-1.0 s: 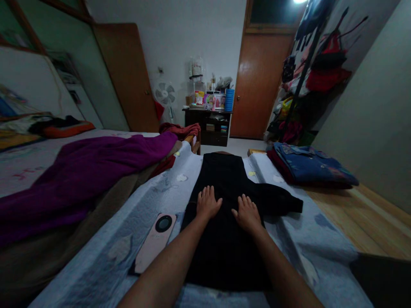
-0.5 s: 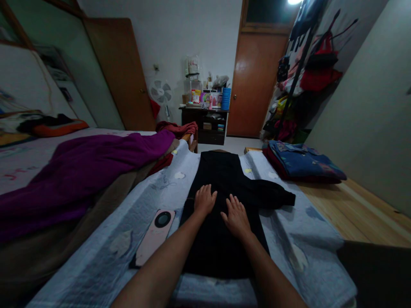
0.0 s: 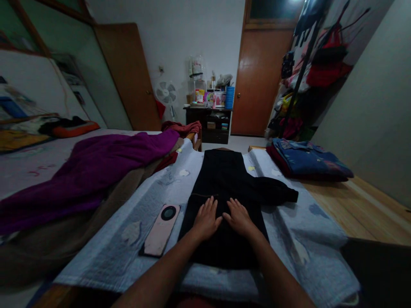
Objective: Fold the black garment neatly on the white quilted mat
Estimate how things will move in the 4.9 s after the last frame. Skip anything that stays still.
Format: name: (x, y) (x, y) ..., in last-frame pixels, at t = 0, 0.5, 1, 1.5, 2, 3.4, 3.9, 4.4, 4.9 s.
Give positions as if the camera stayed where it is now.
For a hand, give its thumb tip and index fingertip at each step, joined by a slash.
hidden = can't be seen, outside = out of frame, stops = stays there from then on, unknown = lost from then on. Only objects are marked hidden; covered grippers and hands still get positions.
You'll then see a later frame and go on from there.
left hand: (220, 217)/(216, 202) (220, 218)/(217, 204) (210, 199)/(212, 194) (209, 191)/(207, 185) (217, 195)/(213, 188) (215, 189)/(212, 181) (216, 185)/(212, 180) (212, 184)/(213, 180) (212, 185)/(215, 179)
right hand: (224, 214)/(227, 202) (228, 220)/(228, 210) (232, 220)/(229, 219) (233, 220)/(229, 219) (233, 220)/(229, 219) (225, 183)/(224, 183) (227, 179)/(226, 176) (228, 178)/(228, 176) (230, 178)/(231, 172)

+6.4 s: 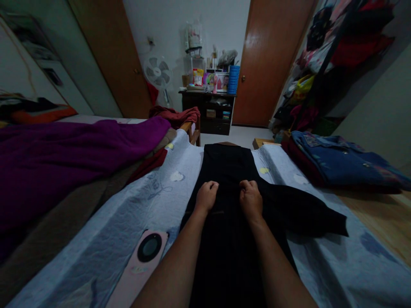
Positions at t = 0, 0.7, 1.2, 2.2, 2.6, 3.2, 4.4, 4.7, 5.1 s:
left hand: (216, 186)/(219, 186) (211, 196)/(222, 192) (214, 190)/(217, 184) (214, 189)/(216, 184) (215, 188)/(216, 184) (215, 191)/(217, 189) (222, 196)/(218, 185) (220, 197)/(218, 186) (214, 189)/(218, 187)
right hand: (244, 189)/(239, 185) (218, 201)/(220, 202) (220, 202)/(220, 203) (222, 197)/(220, 192) (222, 196)/(221, 192) (222, 196)/(221, 191) (236, 189)/(232, 186) (240, 189)/(235, 185) (225, 189)/(220, 183)

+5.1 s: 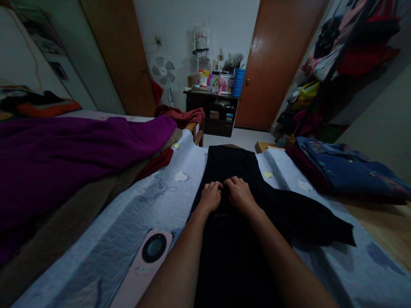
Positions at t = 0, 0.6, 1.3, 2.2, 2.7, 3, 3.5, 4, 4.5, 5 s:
left hand: (219, 191)/(223, 189) (219, 192)/(222, 188) (221, 192)/(222, 188) (223, 191)/(220, 182) (224, 192)/(220, 182) (225, 193)/(221, 181) (228, 200)/(224, 182) (223, 199)/(228, 182) (223, 198)/(234, 192) (223, 199)/(233, 193)
right hand: (231, 192)/(225, 185) (230, 187)/(228, 186) (230, 186)/(227, 185) (231, 190)/(228, 186) (242, 193)/(237, 187) (246, 188)/(238, 185) (247, 183)/(244, 184) (261, 180)/(265, 184) (268, 175)/(266, 174) (235, 177)/(238, 169)

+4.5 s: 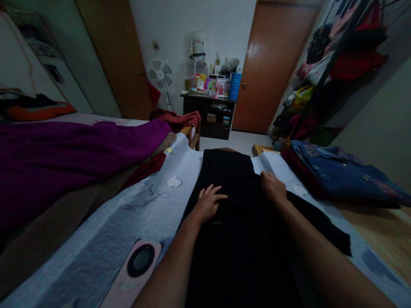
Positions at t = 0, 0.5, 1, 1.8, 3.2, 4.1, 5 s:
black long-sleeved garment: (230, 220) (229, 219) (229, 220) (229, 221) (235, 235) (234, 239) (235, 241)
left hand: (216, 204)/(227, 197) (216, 205)/(227, 199) (220, 195)/(223, 188) (221, 199)/(219, 188) (228, 240)/(230, 225) (227, 292)/(240, 281) outside
right hand: (262, 179)/(261, 179) (229, 182)/(232, 173) (228, 191)/(232, 181) (239, 216)/(236, 201) (237, 279)/(237, 247) (247, 285)/(245, 257) (251, 282)/(246, 258)

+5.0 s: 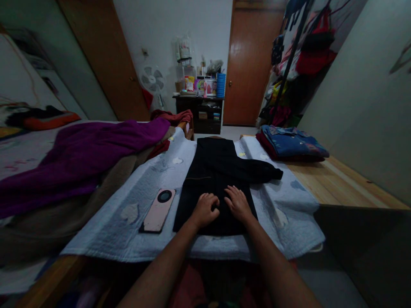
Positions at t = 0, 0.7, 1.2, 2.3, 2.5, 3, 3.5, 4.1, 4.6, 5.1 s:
left hand: (216, 209)/(218, 208) (222, 207)/(224, 200) (221, 205)/(220, 207) (222, 206)/(224, 204) (221, 208)/(225, 205) (220, 208)/(225, 206) (220, 208)/(220, 208) (221, 208)/(225, 205) (219, 209)/(222, 207) (218, 203)/(217, 203)
right hand: (227, 199)/(224, 190) (232, 199)/(227, 191) (236, 202)/(227, 191) (237, 207)/(232, 205) (239, 208)/(234, 204) (234, 211)/(229, 206) (235, 210)/(233, 208) (233, 210)/(229, 203) (228, 193)/(222, 185) (221, 196)/(219, 186)

